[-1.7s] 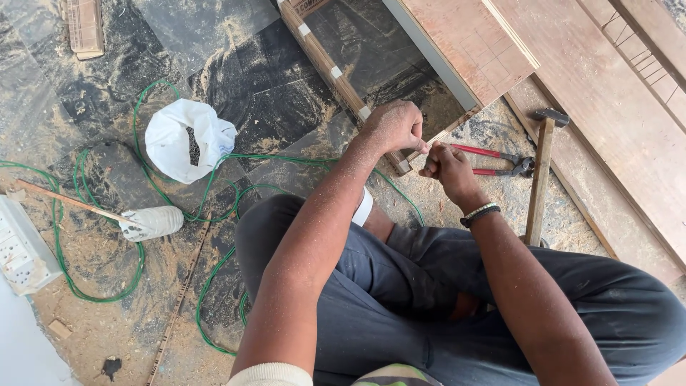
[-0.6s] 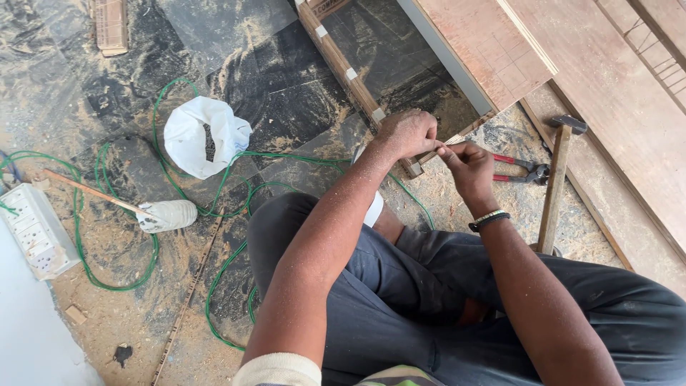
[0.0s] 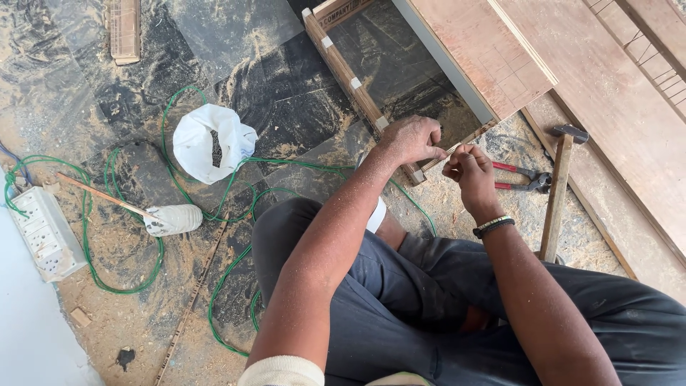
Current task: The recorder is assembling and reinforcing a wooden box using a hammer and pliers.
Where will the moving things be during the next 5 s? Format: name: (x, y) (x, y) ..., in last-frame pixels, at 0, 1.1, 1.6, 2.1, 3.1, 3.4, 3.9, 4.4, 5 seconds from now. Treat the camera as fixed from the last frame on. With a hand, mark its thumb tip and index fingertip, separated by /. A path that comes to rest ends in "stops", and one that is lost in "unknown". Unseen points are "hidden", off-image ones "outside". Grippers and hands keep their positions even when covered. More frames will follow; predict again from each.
white laminated plywood strip: (361, 94) (362, 93) (364, 94) (369, 91) (372, 96) (365, 90) (352, 85) (350, 85) (353, 98)
left hand: (445, 157)/(432, 144) (455, 155)/(438, 155) (451, 164)/(430, 159) (437, 140)/(435, 142) (449, 163)/(433, 152) (428, 166)/(421, 153) (418, 159)/(408, 154) (421, 159)/(406, 152) (416, 122)/(418, 119)
right hand: (460, 151)/(455, 156) (441, 158)/(446, 162) (447, 156)/(454, 172) (464, 153)/(457, 162) (462, 150)/(453, 162) (486, 136)/(477, 142) (470, 125)/(517, 88) (454, 135)/(505, 96) (444, 166)/(446, 163)

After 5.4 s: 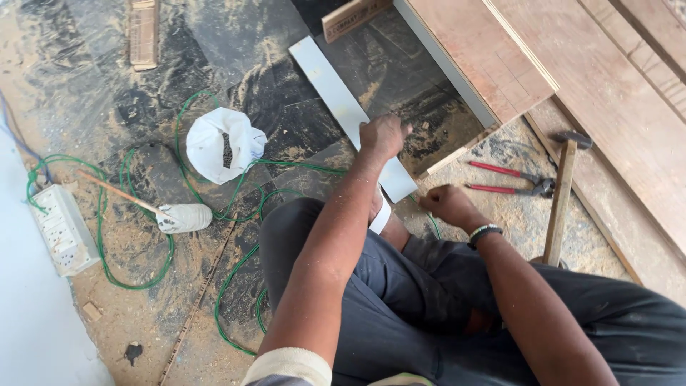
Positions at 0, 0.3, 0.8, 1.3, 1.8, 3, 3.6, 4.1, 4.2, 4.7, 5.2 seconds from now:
white laminated plywood strip: (350, 116) (354, 112) (358, 110) (368, 101) (409, 60) (428, 72) (395, 66) (389, 71) (388, 61) (386, 19) (666, 128)
left hand: (409, 132)/(390, 130) (391, 128)/(345, 109) (397, 131)/(340, 112) (392, 106)/(368, 113) (441, 94)/(419, 77) (466, 106)/(436, 104) (424, 96)/(397, 97) (414, 97)/(387, 95) (411, 93)/(381, 94) (430, 88)/(379, 71) (546, 173)/(528, 128)
right hand: (420, 198)/(432, 208) (413, 203)/(424, 202) (409, 192)/(418, 187) (415, 186)/(421, 190) (438, 184)/(447, 199) (472, 159)/(487, 164) (441, 175)/(466, 165) (429, 178)/(465, 163) (428, 178)/(465, 162) (491, 145)/(487, 149) (621, 136)/(616, 131)

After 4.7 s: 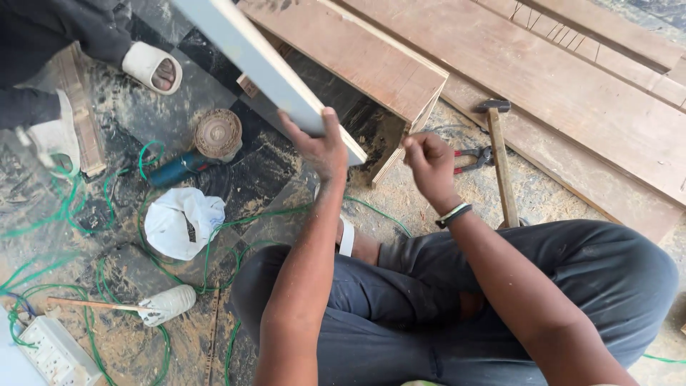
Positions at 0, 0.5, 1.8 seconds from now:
white laminated plywood strip: (263, 66) (537, 80) (537, 144)
left hand: (329, 112)/(280, 111) (458, 153)/(429, 117) (213, 136)/(219, 132)
right hand: (406, 142)/(407, 146) (510, 96)/(507, 91) (549, 133)/(547, 138)

